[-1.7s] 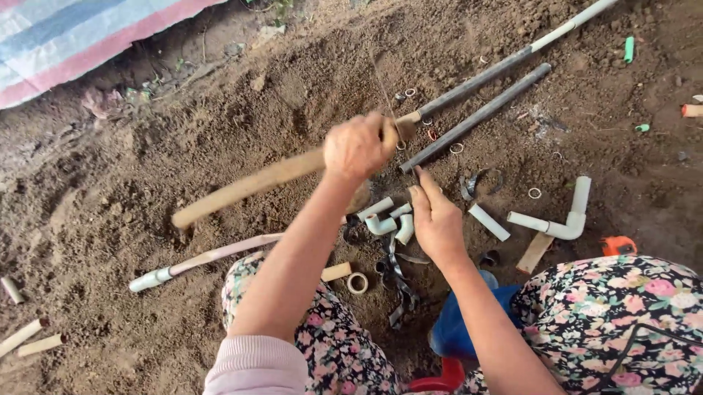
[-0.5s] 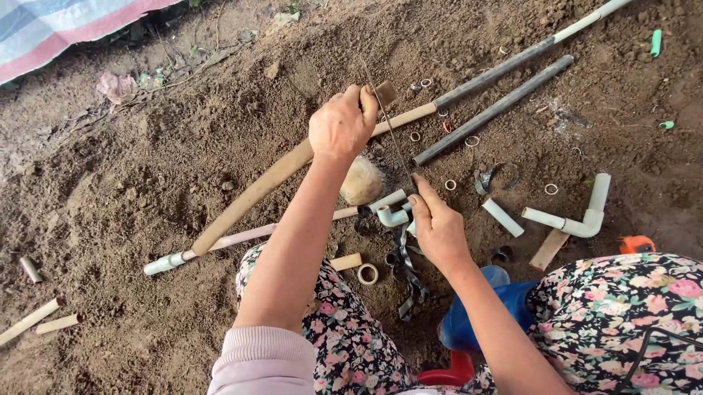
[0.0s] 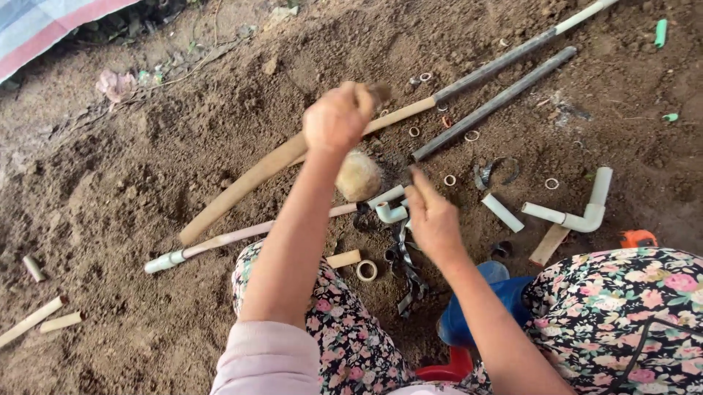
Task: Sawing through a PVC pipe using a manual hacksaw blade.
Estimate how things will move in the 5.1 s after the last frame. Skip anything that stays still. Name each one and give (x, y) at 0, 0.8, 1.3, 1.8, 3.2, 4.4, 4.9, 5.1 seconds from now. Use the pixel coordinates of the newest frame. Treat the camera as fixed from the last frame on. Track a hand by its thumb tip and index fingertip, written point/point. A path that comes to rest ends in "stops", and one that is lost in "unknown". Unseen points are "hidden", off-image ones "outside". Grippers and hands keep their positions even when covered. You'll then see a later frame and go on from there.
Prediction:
curved tan PVC pipe: (279, 160) (289, 156) (297, 162) (297, 163) (270, 164) (290, 156) (302, 166) (351, 163)
hacksaw blade: (390, 123) (407, 118) (402, 100) (400, 105) (377, 126) (396, 98) (483, 72) (521, 85)
left hand: (360, 90)/(354, 108) (389, 119)/(379, 133) (399, 123)/(387, 134) (392, 116)/(377, 141) (356, 101)/(344, 114) (386, 116)/(379, 132) (391, 119)/(382, 137) (438, 132)/(427, 146)
right hand: (407, 183)/(407, 164) (416, 173)/(419, 157) (418, 179)/(425, 162) (419, 182)/(419, 167) (398, 192)/(399, 175) (410, 177)/(413, 159) (472, 154)/(459, 139) (475, 151)/(465, 164)

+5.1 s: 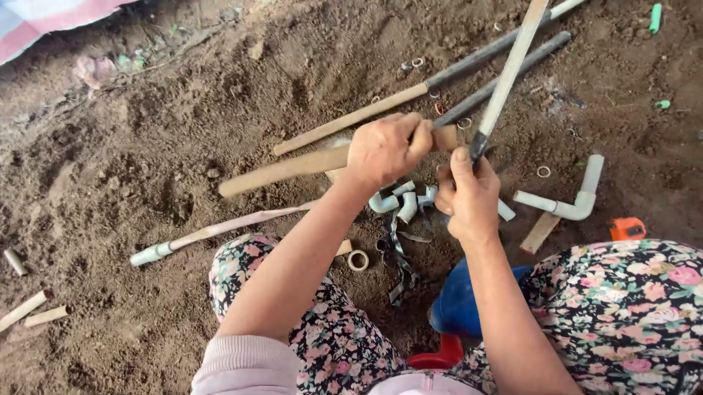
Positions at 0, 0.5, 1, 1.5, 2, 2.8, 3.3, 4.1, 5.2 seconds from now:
curved tan PVC pipe: (335, 159) (337, 162) (284, 156) (258, 157) (276, 160) (280, 173) (280, 188) (287, 198) (296, 204)
hacksaw blade: (509, 75) (534, 74) (389, 94) (358, 124) (373, 122) (378, 120) (361, 147) (353, 162) (339, 148)
left hand: (424, 125)/(413, 139) (442, 163)/(442, 132) (357, 94)/(354, 100) (323, 83)/(323, 101) (349, 93)/(348, 116) (371, 121)/(365, 147) (345, 125)/(336, 132) (335, 156)/(330, 156) (352, 162)/(343, 165)
right hand: (462, 145)/(452, 157) (473, 140)/(452, 155) (425, 188)/(422, 161) (399, 206)/(399, 179) (406, 193)/(402, 168) (403, 196)/(403, 173) (390, 194)/(388, 177) (377, 199)/(379, 192) (358, 182)/(363, 174)

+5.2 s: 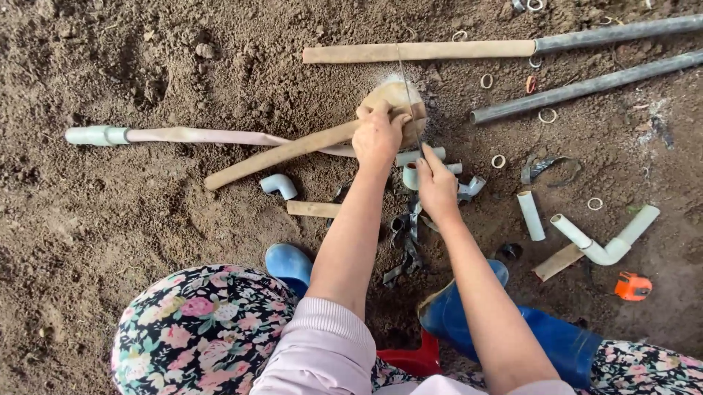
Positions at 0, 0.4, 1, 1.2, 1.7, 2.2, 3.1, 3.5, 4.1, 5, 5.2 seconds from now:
hacksaw blade: (410, 101) (416, 134) (417, 138) (410, 108) (411, 112) (415, 129) (421, 130) (409, 99) (413, 105) (416, 130) (409, 98)
right hand: (420, 160)/(424, 146) (428, 190)/(430, 174) (427, 190)/(430, 174) (421, 162)/(423, 147) (423, 167)/(425, 150) (427, 181)/(427, 163) (428, 184)/(431, 168) (420, 147)/(422, 132) (420, 151)/(424, 135) (427, 180)/(430, 163) (417, 147)/(421, 130)

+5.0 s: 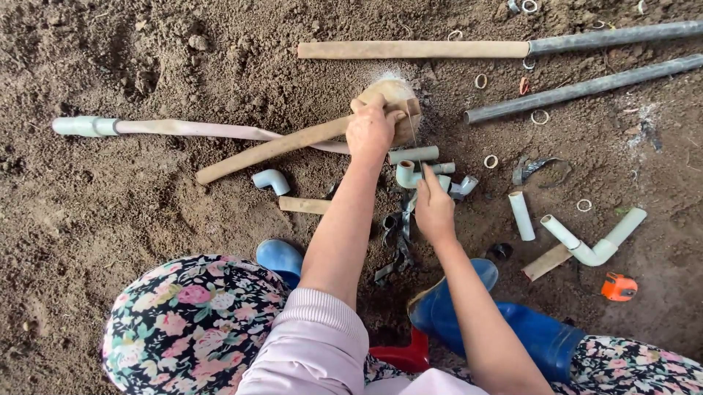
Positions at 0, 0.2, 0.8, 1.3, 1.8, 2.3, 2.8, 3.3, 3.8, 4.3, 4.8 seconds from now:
hacksaw blade: (413, 129) (407, 97) (406, 101) (414, 134) (414, 134) (405, 95) (406, 99) (414, 133) (408, 114) (413, 134) (410, 115)
right hand: (422, 180)/(426, 163) (413, 146)/(417, 130) (414, 147)/(419, 132) (421, 190)/(425, 173) (423, 188)/(424, 170) (413, 149)/(417, 134) (412, 145)/(417, 130) (422, 186)/(425, 169) (419, 159)/(421, 146) (425, 189)/(426, 171) (421, 172)/(423, 157)

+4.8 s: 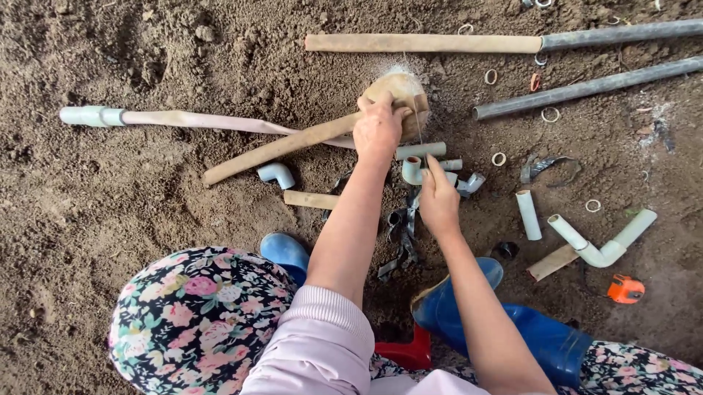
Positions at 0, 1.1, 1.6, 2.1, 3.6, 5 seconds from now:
hacksaw blade: (417, 113) (412, 98) (413, 94) (416, 101) (419, 123) (414, 100)
right hand: (427, 172)/(429, 157) (422, 151)/(424, 136) (422, 143)/(424, 128) (422, 152)/(425, 136) (429, 177)/(432, 160) (424, 157)/(426, 139)

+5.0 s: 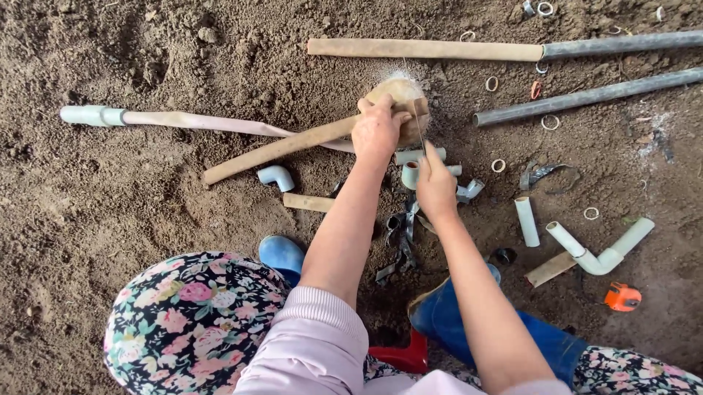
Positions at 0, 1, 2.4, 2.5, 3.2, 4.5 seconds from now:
hacksaw blade: (415, 104) (422, 134) (414, 93) (419, 107) (419, 111) (422, 124)
right hand: (424, 160)/(428, 143) (434, 187)/(436, 169) (422, 140)/(427, 124) (425, 155)/(429, 138) (426, 171)/(432, 153) (426, 181)/(433, 161)

